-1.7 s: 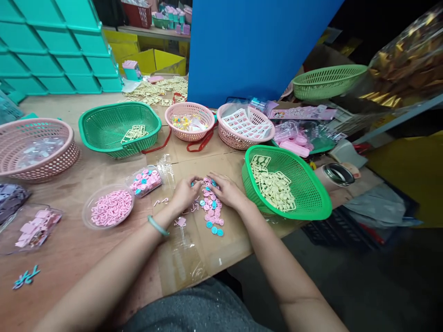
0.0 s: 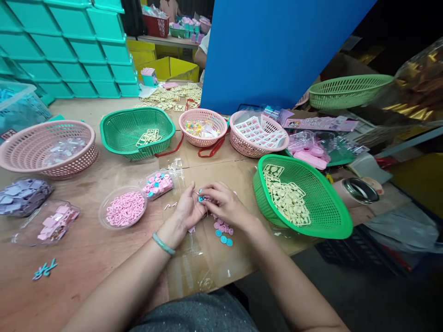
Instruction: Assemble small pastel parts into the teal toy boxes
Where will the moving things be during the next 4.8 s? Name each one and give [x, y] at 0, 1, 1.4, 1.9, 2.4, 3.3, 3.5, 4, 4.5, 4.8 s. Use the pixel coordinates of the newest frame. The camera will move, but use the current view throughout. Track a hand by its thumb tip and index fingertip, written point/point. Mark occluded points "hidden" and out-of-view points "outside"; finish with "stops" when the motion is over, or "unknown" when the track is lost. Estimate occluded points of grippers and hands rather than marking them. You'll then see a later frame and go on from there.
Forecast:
handful of pink and blue discs: [201, 197] [182, 200] [141, 181] hidden hidden hidden hidden hidden hidden hidden
handful of pink and blue discs: hidden hidden hidden hidden hidden [206, 220] [209, 218] [207, 215] [198, 216] [172, 210]
left hand: [195, 182]/[211, 184] [170, 188]/[184, 187] [126, 166]/[144, 167] [201, 200]/[204, 198] [186, 195]/[194, 189] [210, 207]/[216, 207] [210, 205]/[220, 204] [206, 202]/[217, 204] [198, 204]/[202, 205] [167, 196]/[174, 197]
right hand: [207, 197]/[200, 196] [189, 191]/[187, 191] [190, 194]/[185, 191] [228, 189]/[222, 189] [220, 189]/[216, 189] [241, 200]/[232, 198] [236, 200]/[229, 199] [236, 197]/[229, 193] [216, 196]/[211, 196] [205, 189]/[205, 186]

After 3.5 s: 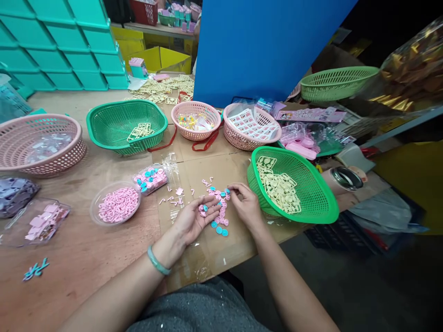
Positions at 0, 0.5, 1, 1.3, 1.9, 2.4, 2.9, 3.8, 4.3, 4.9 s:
handful of pink and blue discs: [204, 210] [202, 208] [193, 208] [166, 204] [141, 178] hidden hidden hidden hidden hidden
left hand: [205, 197]/[214, 196] [201, 195]/[211, 196] [192, 197]/[197, 198] [161, 190]/[168, 191] [123, 159]/[141, 159] [208, 200]/[213, 198] [206, 189]/[208, 184] [213, 199]/[213, 199] [215, 194]/[212, 191] [203, 191]/[203, 189]
right hand: [230, 192]/[223, 191] [230, 189]/[224, 185] [210, 188]/[205, 189] [199, 182]/[199, 179] [191, 170]/[188, 169] [225, 194]/[219, 191] [231, 190]/[230, 187] [228, 185]/[225, 184] [231, 179]/[233, 181] [228, 192]/[229, 196]

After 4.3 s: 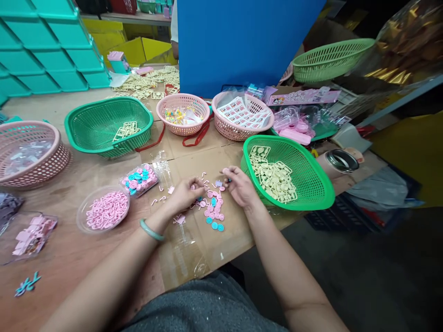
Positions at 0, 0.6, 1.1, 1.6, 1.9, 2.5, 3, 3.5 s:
handful of pink and blue discs: hidden [188, 191] [163, 185] [134, 178] hidden hidden hidden hidden
left hand: [208, 190]/[204, 188] [194, 188]/[194, 186] [201, 201]/[202, 202] [124, 168]/[135, 164] [95, 150]/[124, 153] [145, 235]/[156, 222] [135, 179]/[142, 177] [142, 224]/[148, 214]
right hand: [223, 173]/[226, 175] [222, 187]/[223, 191] [220, 190]/[223, 192] [174, 160]/[166, 162] [153, 151]/[142, 160] [160, 175]/[160, 175] [219, 183]/[216, 182] [218, 181]/[220, 180]

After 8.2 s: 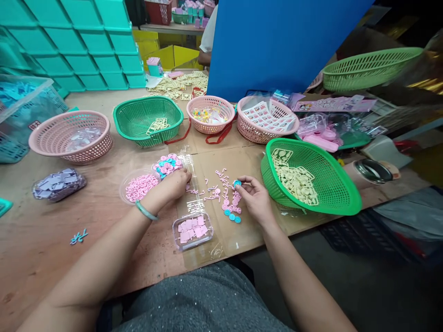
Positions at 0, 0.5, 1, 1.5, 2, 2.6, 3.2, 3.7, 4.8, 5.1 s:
handful of pink and blue discs: [233, 215] [233, 215] [223, 209] [220, 207] [217, 202] [164, 176] hidden hidden hidden hidden
left hand: [183, 183]/[187, 186] [193, 216]/[194, 219] [209, 193]/[212, 190] [211, 190]/[212, 189] [202, 180]/[205, 179] [159, 165]/[168, 164] [169, 137]/[172, 151] [170, 149]/[169, 153] [224, 186]/[223, 183] [221, 186]/[221, 182]
right hand: [235, 185]/[238, 180] [240, 214]/[241, 217] [219, 210]/[221, 208] [216, 208]/[215, 201] [214, 203]/[214, 197] [185, 164]/[186, 167] [186, 164]/[185, 162] [212, 155]/[207, 160] [252, 197]/[246, 193] [239, 200]/[230, 192]

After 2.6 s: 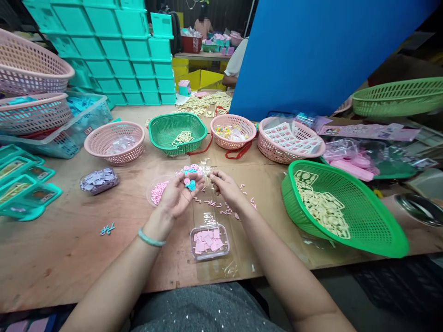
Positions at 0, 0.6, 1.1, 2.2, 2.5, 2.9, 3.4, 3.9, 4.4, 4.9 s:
handful of pink discs: hidden hidden [245, 215] [245, 215] [245, 215] [232, 200] [224, 194] [215, 188] [211, 198] [197, 202]
blue disc: hidden hidden [230, 178] hidden hidden hidden hidden [281, 229] stops
left hand: [185, 173]/[194, 173] [196, 150]/[197, 161] [196, 160]/[195, 164] [243, 202]/[243, 198] [241, 201]/[241, 197] [239, 186]/[245, 192] [241, 211]/[241, 210] [230, 183]/[225, 183] [215, 184]/[221, 187] [197, 190]/[202, 189]
right hand: [209, 175]/[209, 179] [209, 176]/[207, 173] [234, 170]/[229, 173] [272, 217]/[266, 212] [259, 219]/[249, 208] [254, 198]/[250, 197] [260, 199]/[258, 199] [249, 216]/[249, 214] [252, 182]/[249, 192] [208, 186]/[206, 189]

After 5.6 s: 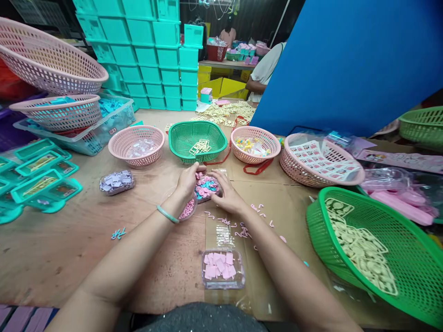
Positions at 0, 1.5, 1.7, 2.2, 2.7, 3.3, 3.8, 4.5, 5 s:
clear tub of pink and blue discs: [206, 187] [167, 174] stops
bunch of small pink hooks: hidden [220, 219] [220, 219] [213, 220] [206, 222] [205, 224] [215, 223] [220, 221] [219, 220]
left hand: [200, 161]/[206, 168] [163, 167]/[165, 164] [188, 185]/[193, 177] [212, 220]/[217, 221] [205, 208]/[212, 210] [204, 208]/[214, 210] [214, 211]/[222, 212] [214, 206]/[227, 207] [214, 206]/[227, 208]
right hand: [211, 193]/[206, 175] [196, 174]/[190, 166] [240, 191]/[234, 188] [231, 228]/[222, 229] [223, 204]/[212, 200] [224, 212]/[217, 214] [244, 238]/[231, 231] [244, 208]/[241, 206] [228, 222]/[224, 224]

